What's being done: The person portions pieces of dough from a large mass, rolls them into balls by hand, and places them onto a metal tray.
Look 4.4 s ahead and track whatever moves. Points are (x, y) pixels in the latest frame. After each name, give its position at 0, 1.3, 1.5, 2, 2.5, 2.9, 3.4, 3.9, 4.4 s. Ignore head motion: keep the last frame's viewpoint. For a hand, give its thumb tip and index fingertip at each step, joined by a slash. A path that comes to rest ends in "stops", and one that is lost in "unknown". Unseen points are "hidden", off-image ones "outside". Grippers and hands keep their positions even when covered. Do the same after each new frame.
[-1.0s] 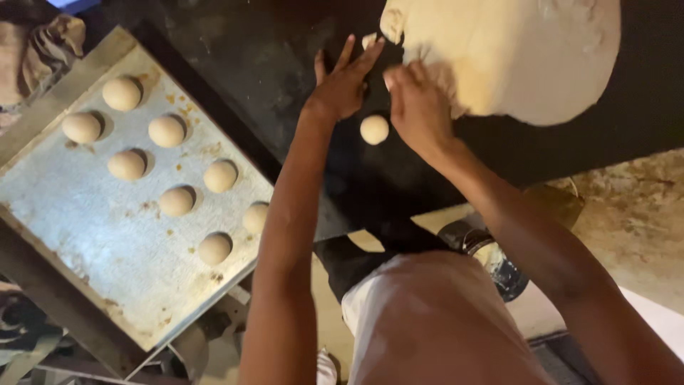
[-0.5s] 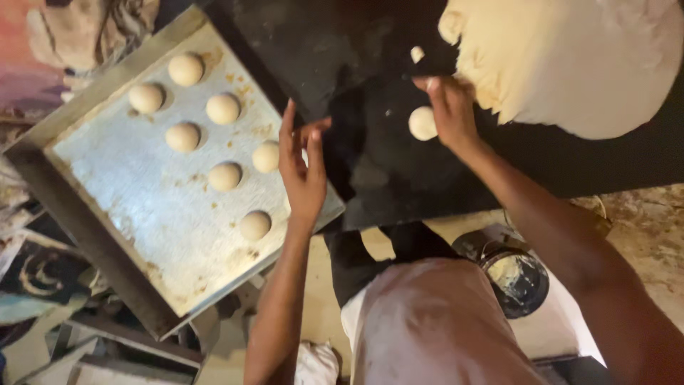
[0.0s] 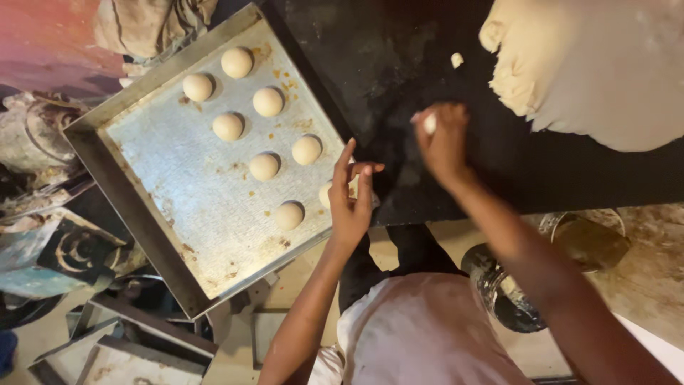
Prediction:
round dough ball: (432, 125) (347, 244) (283, 311) (210, 369) (224, 295) (268, 264) (269, 247) stops
left hand: (367, 166)/(352, 137) (281, 203)/(310, 141) (214, 257)/(232, 201) (122, 349)/(126, 277) (140, 300)/(144, 262) (275, 272)/(277, 249) (298, 239)/(273, 203) (372, 240)/(364, 212) (456, 168)/(504, 171)
right hand: (418, 119)/(421, 119) (314, 248)/(318, 243) (272, 336)/(269, 333) outside (206, 293)/(201, 284) (382, 177)/(377, 171) (456, 126)/(445, 117) unknown

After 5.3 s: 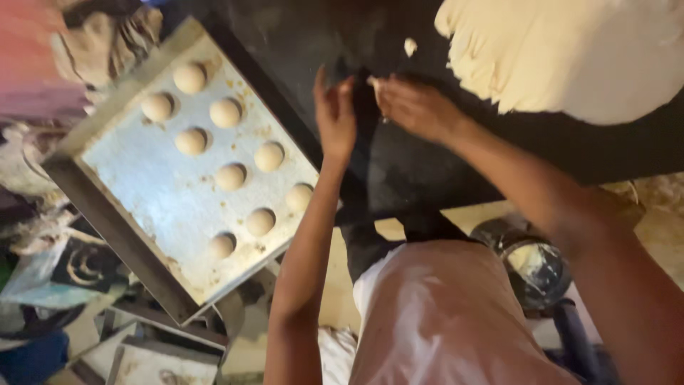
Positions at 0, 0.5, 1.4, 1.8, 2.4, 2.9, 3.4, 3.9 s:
round dough ball: (378, 88) (404, 152) (403, 139) (402, 135) (360, 122) (357, 114) (355, 108) hidden
left hand: (346, 95)/(322, 72) (379, 97)/(402, 48) (478, 29)/(480, 6) (287, 96)/(295, 71) (282, 157)/(297, 139) (270, 193)/(276, 171) (313, 149)/(324, 135) (353, 113)/(335, 85)
right hand: (383, 118)/(378, 109) (393, 162)/(407, 147) (401, 126)/(403, 124) (376, 132)/(386, 125) (340, 101)/(340, 56) (324, 123)/(328, 108) (350, 127)/(345, 93) (369, 116)/(361, 109)

